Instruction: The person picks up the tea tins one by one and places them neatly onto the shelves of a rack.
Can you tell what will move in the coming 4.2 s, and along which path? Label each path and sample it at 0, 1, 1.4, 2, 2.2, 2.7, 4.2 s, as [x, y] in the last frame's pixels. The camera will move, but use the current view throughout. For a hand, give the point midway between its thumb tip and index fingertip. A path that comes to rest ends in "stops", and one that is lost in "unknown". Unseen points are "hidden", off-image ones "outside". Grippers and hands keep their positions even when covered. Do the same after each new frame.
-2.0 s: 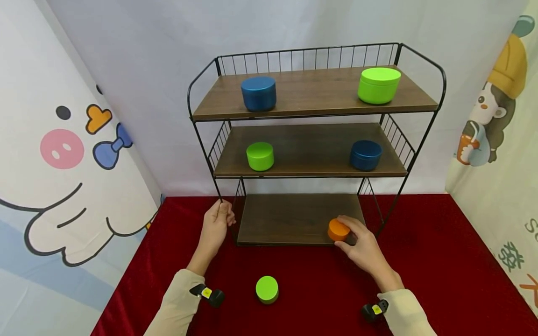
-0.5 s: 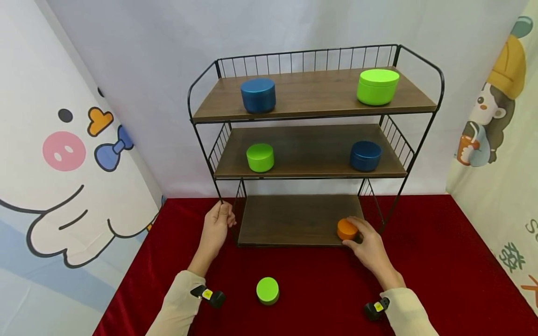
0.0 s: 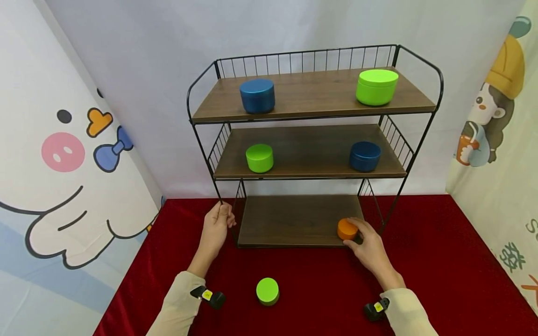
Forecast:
right hand: [338, 227] [337, 221] [325, 227] [312, 238] [307, 245] [293, 262] [266, 282]

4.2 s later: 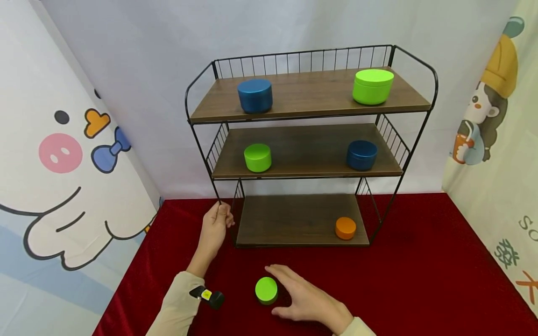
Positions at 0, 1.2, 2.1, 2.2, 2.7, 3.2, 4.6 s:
small lime green tea tin: [266, 290] [266, 290] [266, 292] [266, 292] [265, 287] [263, 280] [259, 246]
right hand: [265, 281] [258, 288] [257, 285] [257, 285] [256, 281] [254, 275] [250, 242]

